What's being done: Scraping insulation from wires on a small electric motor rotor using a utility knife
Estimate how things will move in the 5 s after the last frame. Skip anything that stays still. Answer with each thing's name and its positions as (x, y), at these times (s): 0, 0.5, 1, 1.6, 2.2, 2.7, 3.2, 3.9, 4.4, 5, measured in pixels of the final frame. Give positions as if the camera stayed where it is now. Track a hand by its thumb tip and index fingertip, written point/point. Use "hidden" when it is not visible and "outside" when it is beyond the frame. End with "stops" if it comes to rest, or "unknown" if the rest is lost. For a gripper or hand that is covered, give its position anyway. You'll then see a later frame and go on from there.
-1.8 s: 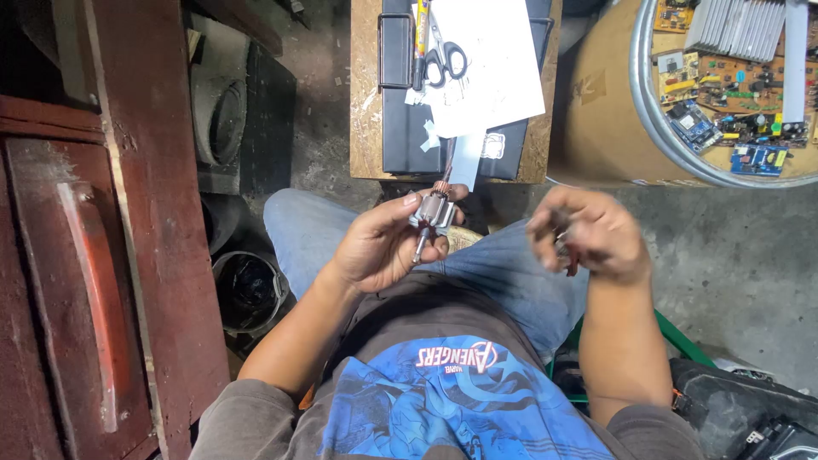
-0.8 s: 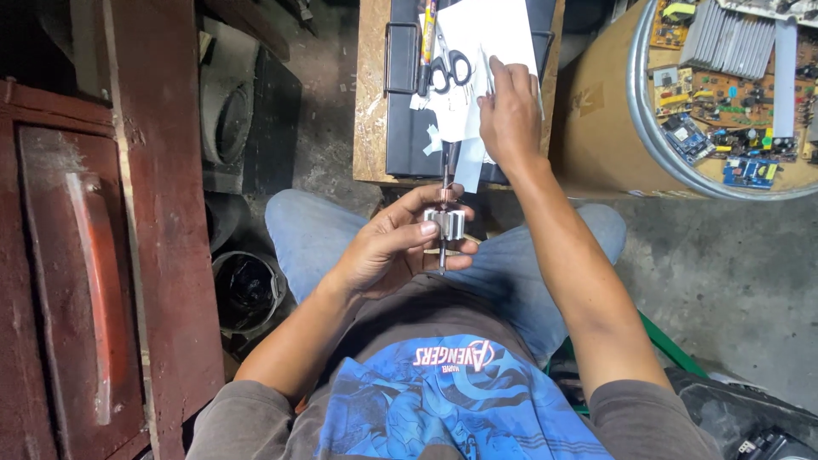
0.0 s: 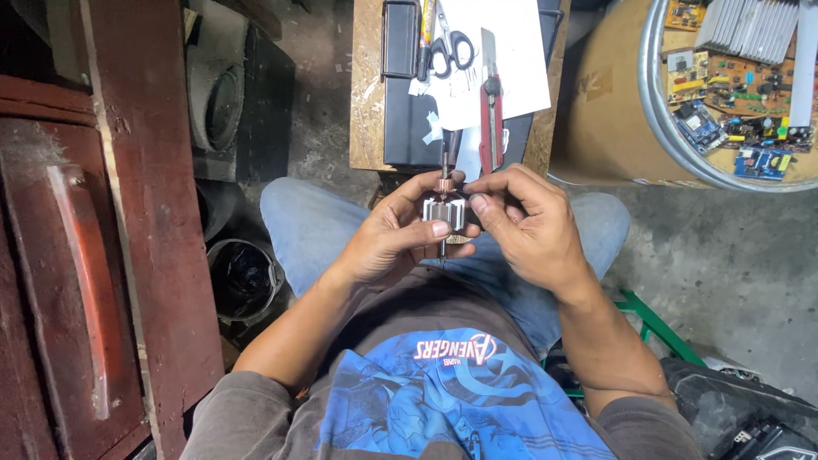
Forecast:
small electric motor rotor: (444, 215) (443, 213) (443, 211) (444, 212) (445, 213) (448, 216) (450, 216) (454, 217) (446, 209) (437, 198)
left hand: (449, 228)/(458, 176) (454, 231)/(453, 173) (438, 220)/(452, 180) (420, 211)/(459, 181) (418, 213)/(463, 185) (423, 214)/(466, 192) (424, 212)/(467, 192) (429, 217)/(469, 195) (438, 215)/(452, 175) (446, 222)/(444, 166)
right hand: (476, 201)/(472, 191) (469, 201)/(465, 195) (466, 199)/(459, 194) (474, 197)/(470, 191) (469, 195)/(462, 192) (479, 188)/(472, 185) (484, 181)/(478, 182) (480, 172)/(474, 173) (465, 191)/(459, 189) (469, 203)/(452, 194)

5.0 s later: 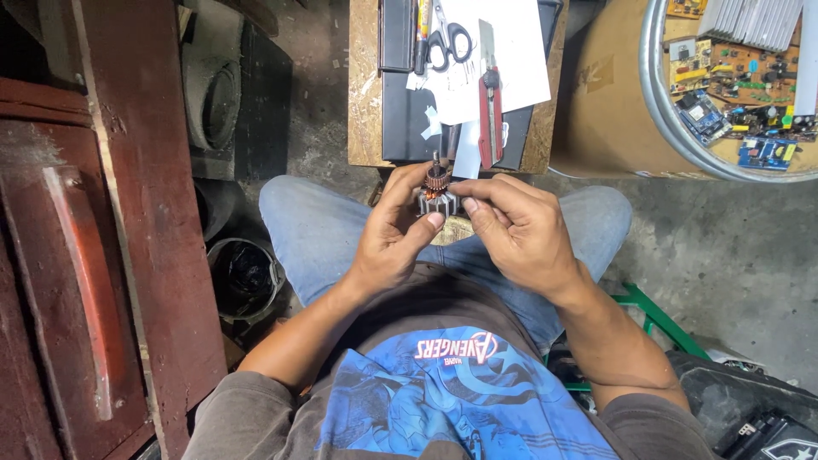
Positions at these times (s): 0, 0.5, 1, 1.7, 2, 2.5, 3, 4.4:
small electric motor rotor: (437, 195) (444, 211) (447, 209) (451, 213) (450, 208) (453, 213) (457, 216) (446, 206)
left hand: (447, 220)/(445, 163) (425, 215)/(455, 179) (421, 208)/(464, 184) (426, 212)/(470, 188) (425, 204)/(472, 187) (428, 209)/(473, 189) (435, 214)/(473, 190) (433, 213)/(457, 177)
right hand: (470, 201)/(452, 192) (487, 198)/(457, 195) (491, 196)/(470, 192) (485, 181)/(481, 180) (483, 183)/(481, 181) (485, 176)/(482, 176) (478, 176)/(473, 176) (478, 198)/(462, 195)

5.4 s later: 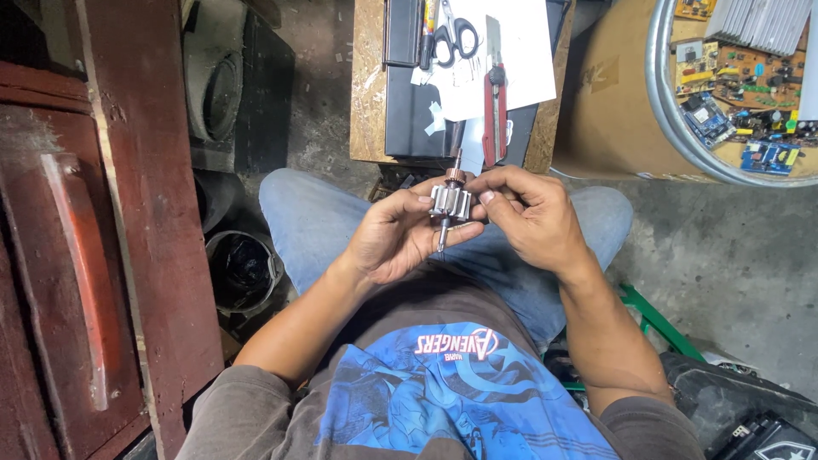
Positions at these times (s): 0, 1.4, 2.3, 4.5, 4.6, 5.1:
small electric motor rotor: (450, 202) (450, 196) (413, 125) (405, 173) (415, 178) (427, 176)
left hand: (425, 202)/(465, 174) (460, 210)/(455, 160) (369, 286)/(382, 248) (389, 242)/(364, 158) (419, 223)/(398, 142) (427, 197)/(426, 148)
right hand: (486, 194)/(470, 189) (468, 224)/(472, 189) (434, 137)/(411, 109) (428, 203)/(408, 160) (432, 207)/(426, 163) (462, 170)/(445, 158)

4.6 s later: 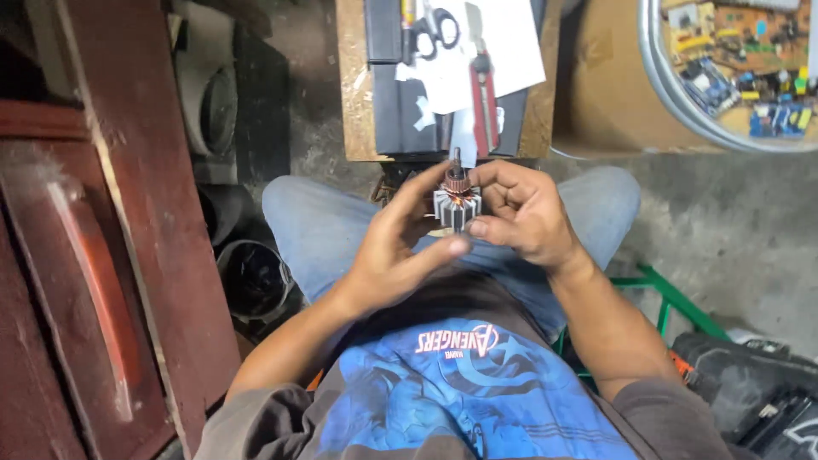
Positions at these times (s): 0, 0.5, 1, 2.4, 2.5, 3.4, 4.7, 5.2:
small electric motor rotor: (458, 203) (468, 201) (475, 213) (492, 204) (489, 208) (516, 176) (481, 200) (477, 206)
left hand: (464, 249)/(447, 168) (469, 223)/(469, 175) (472, 235)/(476, 184) (475, 212)/(482, 182) (462, 204)/(481, 186) (466, 262)/(483, 251) (472, 222)/(468, 162) (469, 228)/(474, 168)
right hand: (471, 231)/(466, 188) (502, 198)/(484, 184) (500, 195)/(494, 182) (472, 229)/(485, 183) (473, 233)/(485, 185) (506, 193)/(512, 148) (470, 230)/(479, 173) (463, 231)/(480, 173)

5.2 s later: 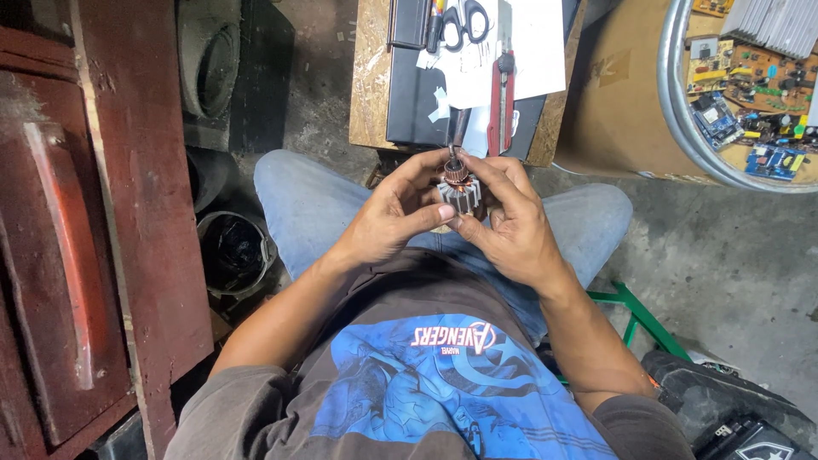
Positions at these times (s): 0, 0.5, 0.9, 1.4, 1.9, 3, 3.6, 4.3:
small electric motor rotor: (459, 190) (438, 181) (441, 187) (448, 191) (448, 197) (448, 193) stops
left hand: (451, 215)/(455, 151) (442, 201)/(438, 149) (449, 205)/(446, 158) (447, 200)/(453, 168) (434, 201)/(458, 169) (437, 200)/(454, 169) (438, 199)/(454, 170) (448, 195)/(452, 165)
right hand: (445, 217)/(461, 156) (481, 218)/(471, 204) (479, 222)/(470, 215) (494, 196)/(482, 185) (499, 196)/(488, 185) (509, 196)/(499, 185) stops

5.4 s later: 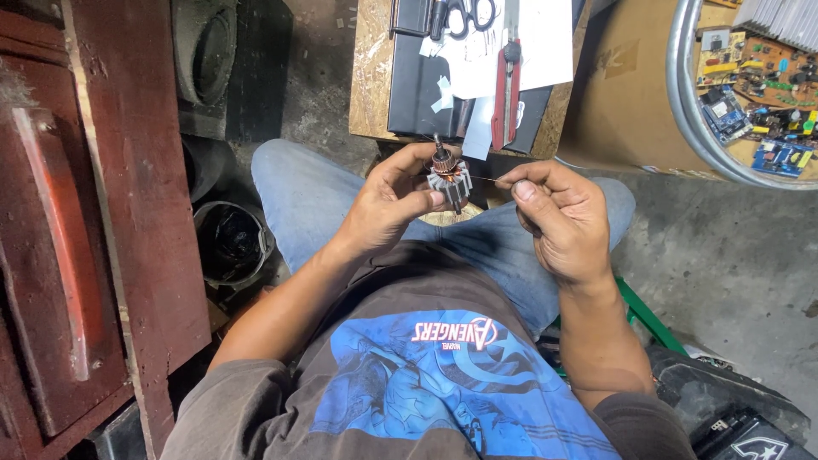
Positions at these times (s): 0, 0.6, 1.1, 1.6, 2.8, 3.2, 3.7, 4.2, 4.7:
small electric motor rotor: (449, 178) (449, 179) (447, 175) (441, 158) (438, 152) (439, 148) (440, 149) (447, 154) (448, 159)
left hand: (446, 199)/(451, 149) (436, 192)/(452, 147) (431, 183)/(450, 145) (423, 159)/(440, 143) (421, 151)/(432, 145) (420, 147)/(433, 140) (420, 150)/(435, 139) (421, 154)/(439, 145) (428, 158)/(444, 149)
right hand: (521, 186)/(511, 178) (518, 191)/(508, 182) (508, 192)/(497, 182) (484, 209)/(468, 200) (460, 227)/(442, 222) (460, 235)/(440, 232) (459, 238)/(444, 228) (474, 212)/(478, 165) (486, 194)/(469, 162)

